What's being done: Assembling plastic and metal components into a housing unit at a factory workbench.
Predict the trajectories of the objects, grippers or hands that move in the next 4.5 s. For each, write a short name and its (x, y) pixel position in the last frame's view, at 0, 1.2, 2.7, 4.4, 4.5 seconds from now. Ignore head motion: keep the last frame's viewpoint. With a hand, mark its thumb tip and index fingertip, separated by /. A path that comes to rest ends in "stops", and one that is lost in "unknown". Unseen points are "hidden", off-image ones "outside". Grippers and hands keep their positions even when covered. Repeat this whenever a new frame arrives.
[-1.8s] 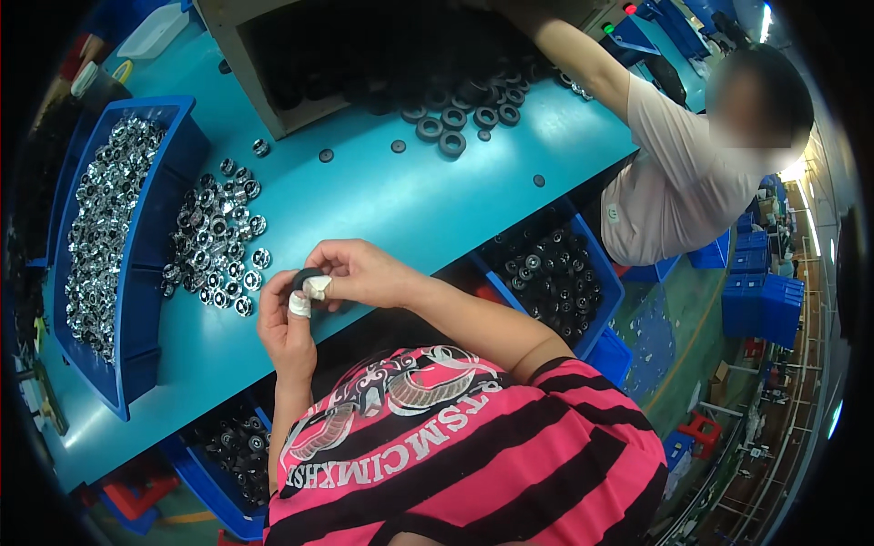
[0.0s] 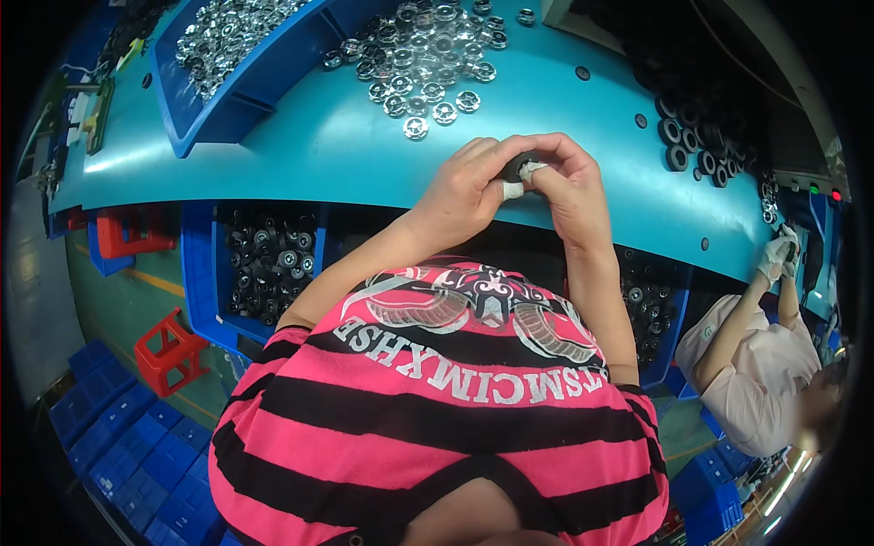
left hand: (500, 183)/(527, 140) (518, 189)/(523, 139) (473, 138)/(533, 173) (501, 194)/(494, 139) (501, 195)/(494, 139)
right hand: (529, 168)/(518, 140) (537, 160)/(518, 146) (506, 198)/(514, 148) (510, 146)/(483, 127) (509, 147)/(481, 128)

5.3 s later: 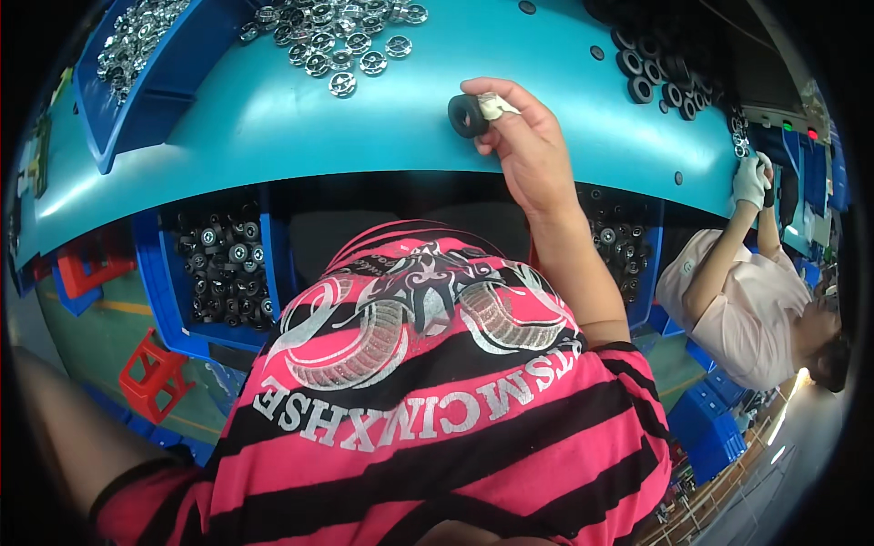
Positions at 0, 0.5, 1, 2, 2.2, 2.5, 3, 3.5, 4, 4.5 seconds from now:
black rubber tire: (467, 116) (484, 117) (484, 115) (486, 110) (501, 101) (501, 101) (526, 74) (425, 76) (418, 90) (432, 95)
chrome wheel hub: outside outside outside outside outside outside outside outside (482, 7) (511, 91)
right hand: (487, 112)/(461, 93) (507, 127)/(483, 93) (498, 119)/(475, 95) (499, 116)/(479, 89) (519, 110)/(496, 80) (519, 110)/(496, 78) (546, 94)/(538, 48) (484, 74)/(473, 40) outside (505, 116)/(498, 74)

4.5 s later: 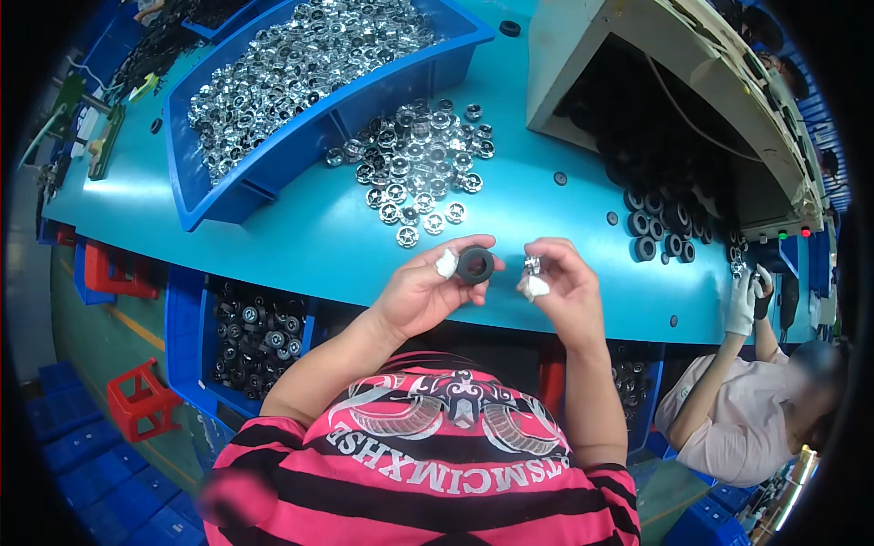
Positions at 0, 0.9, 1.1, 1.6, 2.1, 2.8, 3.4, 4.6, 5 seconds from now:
black rubber tire: (474, 265) (481, 276) (489, 270) (494, 280) (525, 280) (522, 285) (520, 284) (499, 269) (500, 266)
chrome wheel hub: (533, 265) (521, 292) (521, 294) (520, 297) (536, 297) (528, 294) (526, 291) (509, 276) (511, 271)
left hand: (449, 254)/(488, 241) (488, 297)/(482, 249) (488, 286)/(489, 248) (497, 284)/(510, 262) (518, 287)/(523, 265) (520, 293)/(524, 268) (514, 287)/(522, 268) (502, 267)/(508, 252) (503, 272)/(506, 249)
right hand: (525, 285)/(525, 251) (510, 309)/(523, 281) (509, 311)/(522, 281) (519, 306)/(526, 285) (528, 317)/(542, 288) (529, 305)/(536, 287) (528, 304)/(532, 286) (512, 289)/(513, 271) (517, 285)/(514, 263)

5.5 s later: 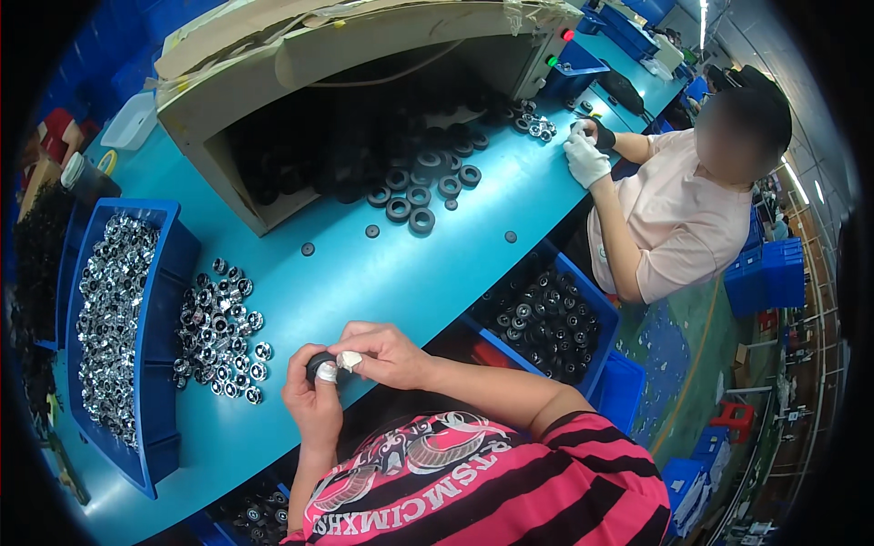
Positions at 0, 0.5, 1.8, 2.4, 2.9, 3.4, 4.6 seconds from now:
left hand: (327, 362)/(317, 349) (315, 362)/(317, 351) (342, 374)/(327, 343) (344, 372)/(327, 343) (348, 372)/(328, 342) (322, 368)/(313, 343) (336, 373)/(318, 339)

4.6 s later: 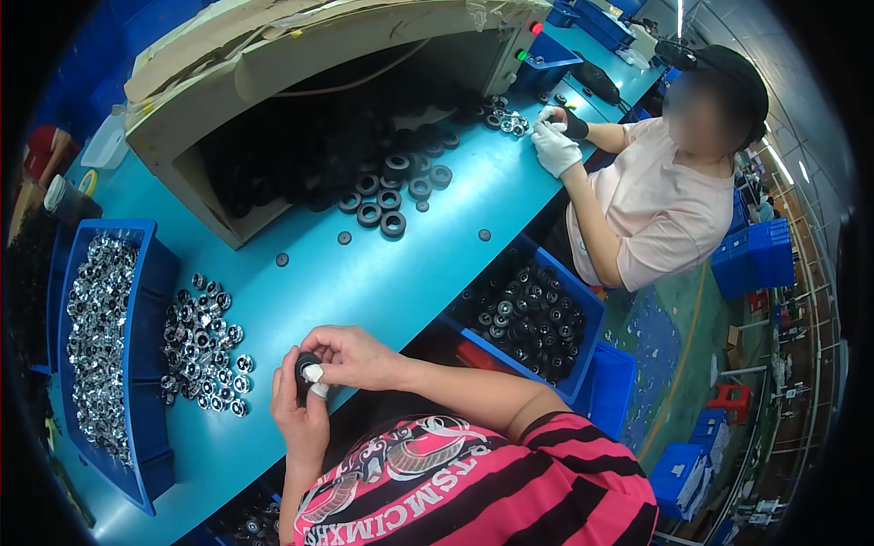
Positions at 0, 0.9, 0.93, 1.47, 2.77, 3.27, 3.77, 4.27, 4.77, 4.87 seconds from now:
left hand: (316, 382)/(295, 349) (323, 381)/(299, 356) (323, 382)/(299, 357) (326, 385)/(305, 358) (330, 387)/(309, 361) (326, 383)/(306, 357) (323, 383)/(292, 356) (312, 383)/(293, 358) (297, 373)/(299, 352) (298, 372)/(300, 350)
right hand: (315, 378)/(303, 357) (315, 378)/(299, 352) (314, 379)/(299, 351) (314, 382)/(293, 352) (315, 384)/(291, 349) (315, 380)/(290, 347) (325, 381)/(291, 347) (322, 381)/(294, 350) (329, 362)/(310, 343) (330, 358)/(311, 343)

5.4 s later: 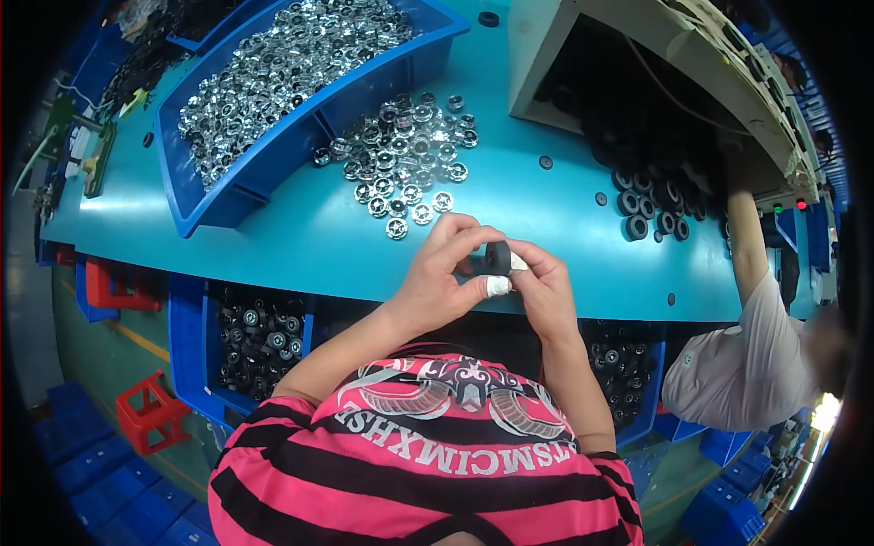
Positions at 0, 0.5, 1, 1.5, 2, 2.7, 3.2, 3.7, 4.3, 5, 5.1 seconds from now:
black rubber tire: (497, 258) (478, 256) (325, 295) hidden hidden hidden hidden hidden hidden hidden hidden
chrome wheel hub: (491, 257) (481, 255) (327, 295) hidden hidden hidden hidden hidden hidden hidden hidden
black rubber tire: hidden hidden hidden hidden hidden hidden hidden hidden (560, 187) (488, 259) (485, 261)
left hand: (502, 283)/(500, 236) (479, 274)/(486, 234) (342, 310)/(327, 277) (346, 293)/(346, 274) (450, 268)/(456, 257) (450, 269)/(457, 260) (439, 256)/(445, 251) (435, 252)/(443, 246) (435, 253)/(443, 247) (485, 287)/(496, 237) (485, 287)/(495, 238)
right hand: (508, 259)/(494, 243) (495, 274)/(487, 245) (537, 198)/(532, 179) (566, 71)/(571, 54) (547, 27)/(545, 22) (559, 13)/(561, 7) (552, 63)/(544, 42) (565, 121)/(568, 100) (557, 195)/(558, 173) (486, 267)/(492, 229) (481, 268)/(489, 222)

